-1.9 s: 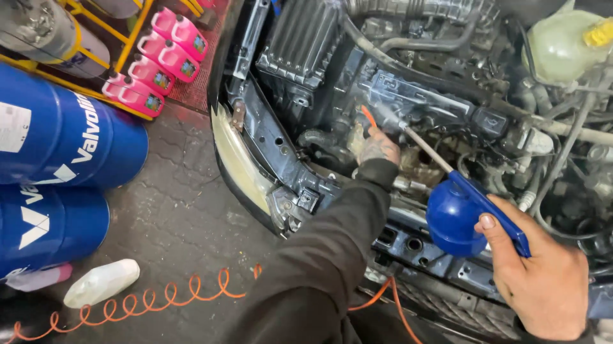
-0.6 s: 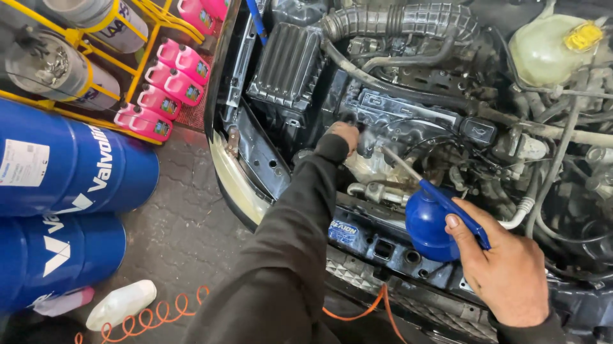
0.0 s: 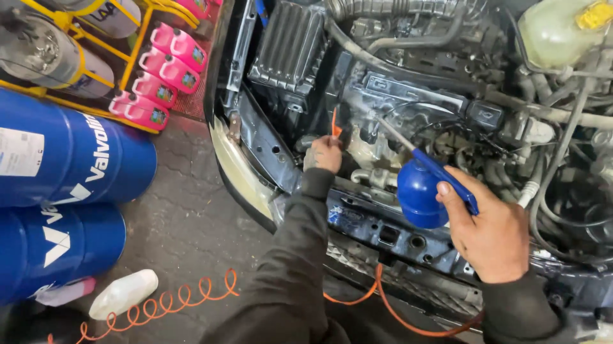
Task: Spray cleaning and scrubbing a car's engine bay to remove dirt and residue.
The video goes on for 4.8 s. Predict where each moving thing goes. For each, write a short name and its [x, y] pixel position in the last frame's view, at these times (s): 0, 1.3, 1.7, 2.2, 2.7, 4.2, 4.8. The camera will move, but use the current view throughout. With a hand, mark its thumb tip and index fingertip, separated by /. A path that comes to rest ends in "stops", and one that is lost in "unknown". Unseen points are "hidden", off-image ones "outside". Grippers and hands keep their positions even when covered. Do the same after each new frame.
blue spray gun with metal wand: [425, 182] [390, 163] [394, 161] [392, 166] [391, 165] [398, 164] [391, 171]
orange scrub brush: [335, 128] [349, 103] [357, 102] [359, 110] [356, 105] [350, 119] [280, 182]
left hand: [335, 139]/[339, 144] [346, 119]/[349, 130] [355, 116]/[355, 125] [357, 121]/[359, 131] [356, 128]/[354, 136] [348, 104]/[356, 103] [281, 179]/[288, 189]
right hand: [448, 186]/[456, 169] [407, 175]/[418, 160] [408, 174]/[417, 158] [409, 174]/[421, 159] [408, 180]/[419, 164] [409, 172]/[413, 159] [406, 171]/[413, 161]

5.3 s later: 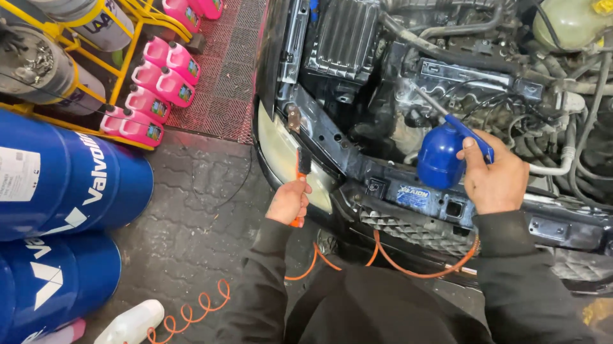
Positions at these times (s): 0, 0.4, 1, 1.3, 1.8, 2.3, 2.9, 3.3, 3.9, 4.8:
blue spray gun with metal wand: [445, 146] [434, 149] [438, 149] [456, 166] [447, 204] [436, 220] [449, 185] [449, 167] [497, 194] [519, 191]
orange scrub brush: [301, 182] [283, 192] [263, 198] [265, 194] [276, 191] [275, 198] [276, 196] [262, 202] [270, 187] [257, 178]
left hand: [301, 182]/[308, 195] [283, 190]/[288, 204] [263, 195]/[270, 207] [266, 196]/[274, 205] [277, 193]/[285, 203] [276, 200]/[284, 209] [277, 198]/[285, 207] [266, 204]/[276, 210] [268, 191]/[279, 193] [252, 176]/[269, 180]
right hand: [469, 144]/[471, 139] [456, 142]/[460, 136] [461, 144]/[466, 139] [481, 169]/[486, 158] [469, 208]/[475, 196] [455, 226]/[463, 207] [469, 187]/[477, 171] [474, 165]/[480, 154] [533, 207]/[539, 193] [552, 205]/[555, 194]

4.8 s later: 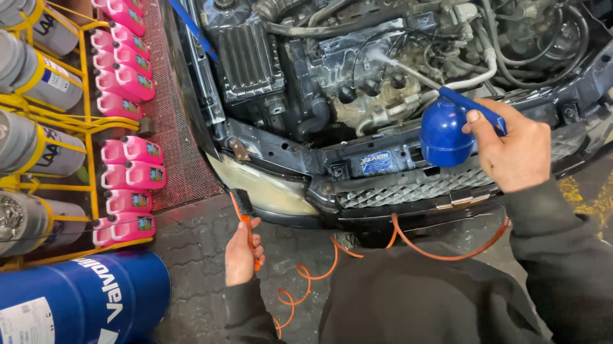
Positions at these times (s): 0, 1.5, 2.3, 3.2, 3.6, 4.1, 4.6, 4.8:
blue spray gun with metal wand: [447, 119] [526, 92] [505, 106] [500, 116] [493, 125] [493, 110] [457, 59] [430, 50]
orange scrub brush: [246, 225] [310, 210] [281, 209] [251, 200] [258, 208] [272, 215] [265, 254] [255, 256]
left hand: [240, 225]/[258, 221] [306, 210]/[320, 205] [276, 209]/[291, 204] [246, 204]/[263, 201] [253, 209]/[270, 206] [266, 219]/[281, 214] [261, 257]/[274, 248] [251, 260]/[264, 250]
right hand: [476, 116]/[475, 107] [550, 84]/[546, 76] [534, 101]/[533, 92] [527, 111]/[527, 105] [522, 116]/[519, 110] [514, 99]/[510, 92] [481, 47]/[477, 34] [461, 35]/[454, 26]

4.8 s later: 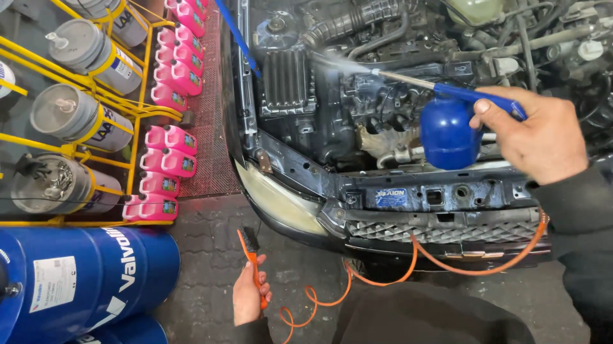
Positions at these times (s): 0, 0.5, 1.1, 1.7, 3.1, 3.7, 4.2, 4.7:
blue spray gun with metal wand: [450, 115] [456, 113] [459, 81] [449, 102] [474, 102] [482, 115] [471, 119] [428, 80]
orange scrub brush: [253, 260] [290, 162] [305, 50] [333, 40] [292, 63] [365, 37] [285, 73] [293, 46]
left hand: [248, 264]/[262, 256] [283, 174]/[296, 174] [314, 63]/[306, 68] [335, 58]/[328, 54] [300, 79]/[295, 67] [361, 66]/[353, 59] [270, 84]/[266, 75] [277, 54]/[270, 53]
right hand: [483, 109]/[480, 97] [493, 114]/[494, 97] [500, 87]/[495, 72] [494, 98]/[481, 100] [522, 100]/[508, 106] [533, 117]/[522, 113] [514, 126]/[502, 122] [456, 87]/[454, 72]

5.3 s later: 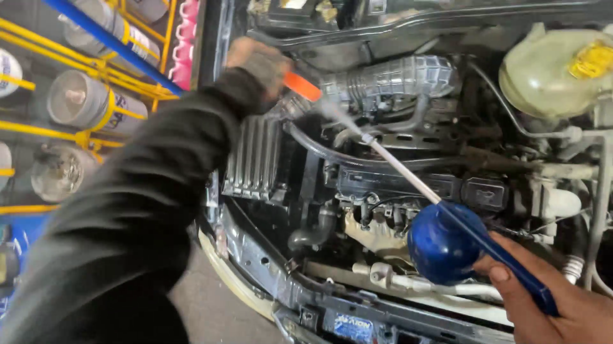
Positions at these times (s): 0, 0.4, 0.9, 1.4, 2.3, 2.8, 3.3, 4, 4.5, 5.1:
blue spray gun with metal wand: [448, 229] [440, 226] [444, 221] [404, 227] [357, 274] [367, 282] [360, 256] [337, 239] [291, 272] [272, 285]
orange scrub brush: [299, 85] [274, 69] [242, 63] [211, 227] [241, 265] [300, 91] [309, 90] [313, 225] [350, 311] outside
left hand: [275, 86]/[263, 84] [260, 60]/[251, 61] [227, 88]/[223, 88] [207, 252]/[210, 256] [232, 290]/[239, 277] [293, 118]/[294, 114] [291, 108]/[290, 101] [302, 229]/[317, 249] outside/[303, 310] outside/[267, 313]
right hand: [496, 273]/[489, 248] [483, 273]/[487, 246] [482, 266]/[491, 236] [434, 233]/[439, 204] [384, 285]/[390, 258] [388, 313]/[405, 287] [381, 290]/[396, 264] [343, 282]/[361, 257] [325, 320]/[326, 295] outside

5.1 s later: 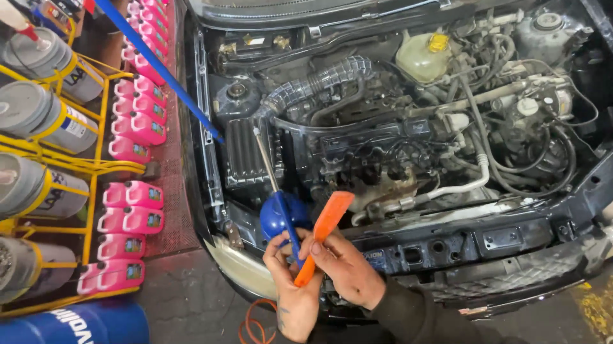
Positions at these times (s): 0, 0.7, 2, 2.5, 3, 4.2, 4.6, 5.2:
blue spray gun with metal wand: [284, 212] [323, 274] [286, 209] [286, 260] [288, 256] [296, 179] [312, 152] [307, 158]
orange scrub brush: [322, 234] [440, 235] [360, 123] [390, 114] [403, 113] [403, 112] [372, 127] [359, 126]
left hand: [319, 269]/[286, 235] [317, 310]/[315, 291] [272, 249]/[269, 240] [262, 301]/[261, 292] [252, 278]/[257, 274] [296, 207]/[289, 204] [325, 167]/[310, 166] [313, 170]/[301, 168]
right hand: [310, 246]/[301, 255] [443, 247]/[433, 257] [371, 118]/[375, 117] [409, 116]/[407, 112] [389, 115]/[388, 112] [421, 107]/[422, 108] [393, 118]/[395, 119] [379, 122]/[379, 122]

